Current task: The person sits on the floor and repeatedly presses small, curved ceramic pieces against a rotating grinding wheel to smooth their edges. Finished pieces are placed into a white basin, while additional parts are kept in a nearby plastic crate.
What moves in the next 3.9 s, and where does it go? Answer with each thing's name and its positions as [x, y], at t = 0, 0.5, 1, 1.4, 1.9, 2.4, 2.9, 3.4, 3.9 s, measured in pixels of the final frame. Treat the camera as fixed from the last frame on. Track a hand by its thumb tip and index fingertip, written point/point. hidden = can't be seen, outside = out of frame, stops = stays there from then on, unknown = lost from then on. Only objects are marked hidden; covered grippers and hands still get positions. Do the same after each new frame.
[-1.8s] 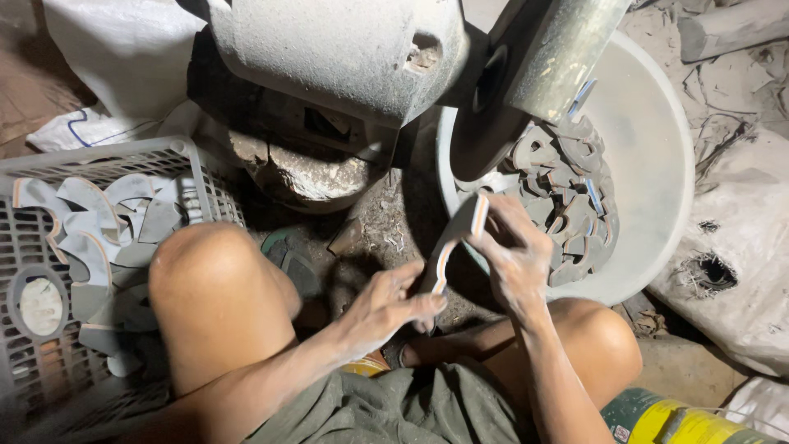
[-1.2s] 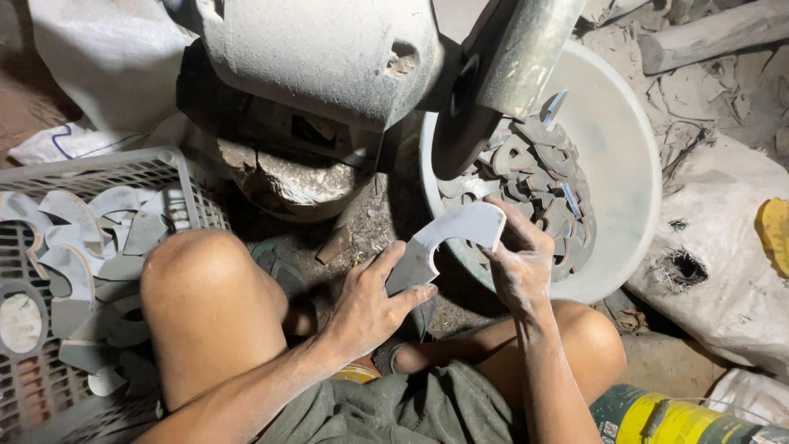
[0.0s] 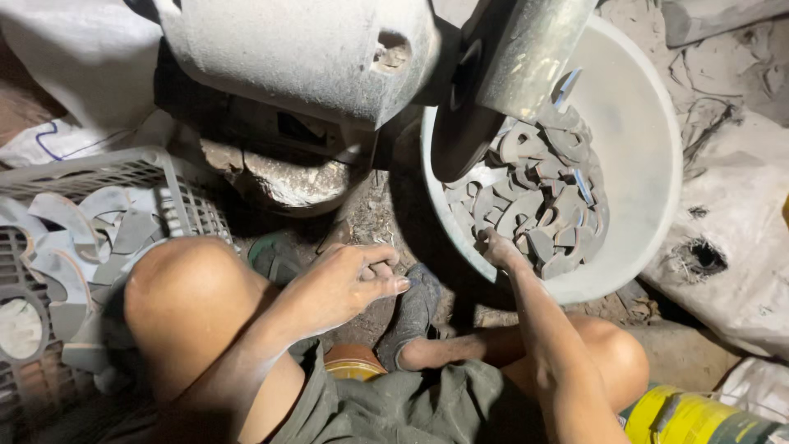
curved gray ceramic piece: hidden [525, 211] [467, 234] [459, 185] [445, 193] [442, 191] [441, 219] [455, 238] [445, 190]
left hand: [402, 290]/[396, 278] [415, 286]/[417, 257] [449, 274]/[430, 232] [452, 231]/[442, 208] [453, 208]/[449, 220] [452, 202]/[449, 222] [433, 272]/[408, 236] [449, 290]/[428, 267] [451, 206]/[452, 210]
right hand: [474, 251]/[478, 241] [510, 220]/[524, 203] [499, 195]/[497, 185] [477, 177]/[479, 140] [466, 158]/[465, 125] [465, 153]/[461, 130] [449, 213]/[455, 170] [474, 231]/[476, 185] [471, 160]/[467, 144]

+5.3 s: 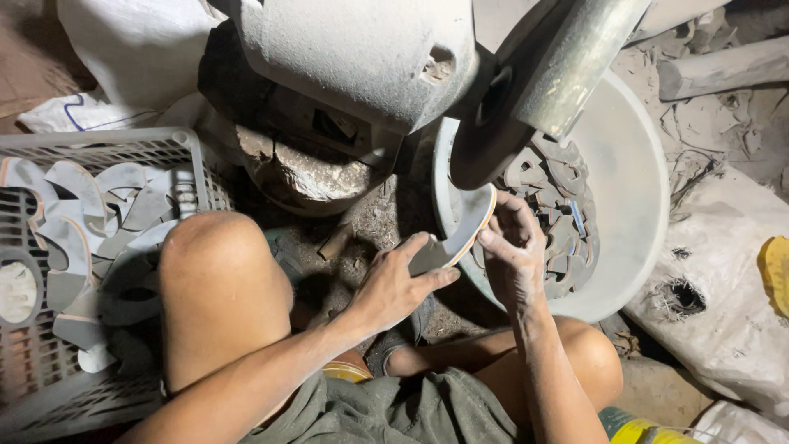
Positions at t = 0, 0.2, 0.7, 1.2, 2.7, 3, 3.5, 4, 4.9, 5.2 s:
curved gray ceramic piece: [466, 232] [471, 213] [466, 252] [483, 199] [459, 221] [446, 239] [463, 217] [449, 223] [431, 202] [88, 192]
left hand: [456, 276]/[435, 246] [463, 248]/[436, 215] [445, 287]/[425, 242] [486, 264]/[481, 237] [458, 257]/[450, 245] [440, 303]/[434, 285] [465, 264]/[457, 247] [449, 264]/[427, 236] [444, 280]/[449, 257] [239, 256]/[254, 160]
right hand: [481, 234]/[490, 194] [486, 204]/[493, 171] [490, 252]/[500, 214] [503, 210]/[526, 166] [470, 204]/[478, 178] [454, 250]/[461, 230] [485, 204]/[492, 174] [470, 202]/[478, 175] [504, 230]/[509, 204] [528, 220]/[531, 210]

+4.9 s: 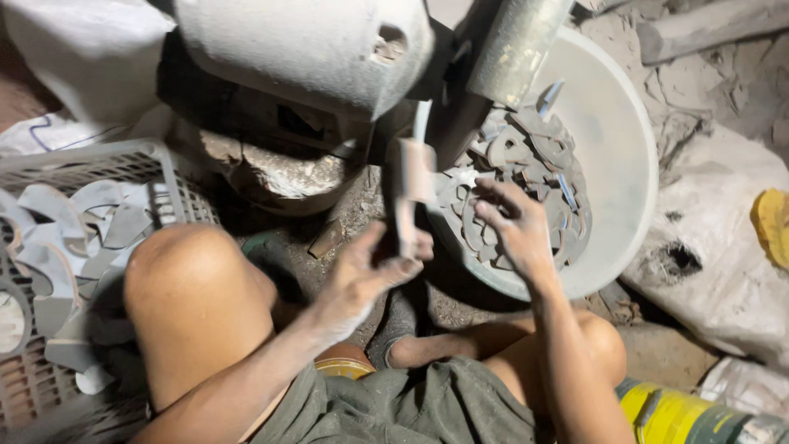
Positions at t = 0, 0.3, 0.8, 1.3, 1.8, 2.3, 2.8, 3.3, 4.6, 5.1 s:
curved gray ceramic piece: [409, 191] [55, 221] [46, 266] stops
curved gray ceramic piece: hidden hidden [485, 251] [486, 245] [451, 196] [434, 185] [431, 178] [427, 182] [431, 184] [423, 224]
left hand: [415, 265]/[420, 242] [181, 262]/[189, 164] [414, 278]/[415, 268] [432, 279]/[425, 218] [443, 248]/[434, 220] [440, 207]/[424, 190] [441, 192]/[438, 185] [438, 201]/[429, 197] [437, 202]/[427, 194] [416, 278]/[393, 239]
right hand: [478, 210]/[481, 183] [508, 198]/[511, 187] [467, 247]/[477, 229] [523, 243]/[521, 212] [478, 171]/[477, 147] [460, 150]/[459, 121] [457, 143]/[452, 120] [450, 142]/[449, 123] [447, 154]/[449, 130] [434, 233]/[444, 193]

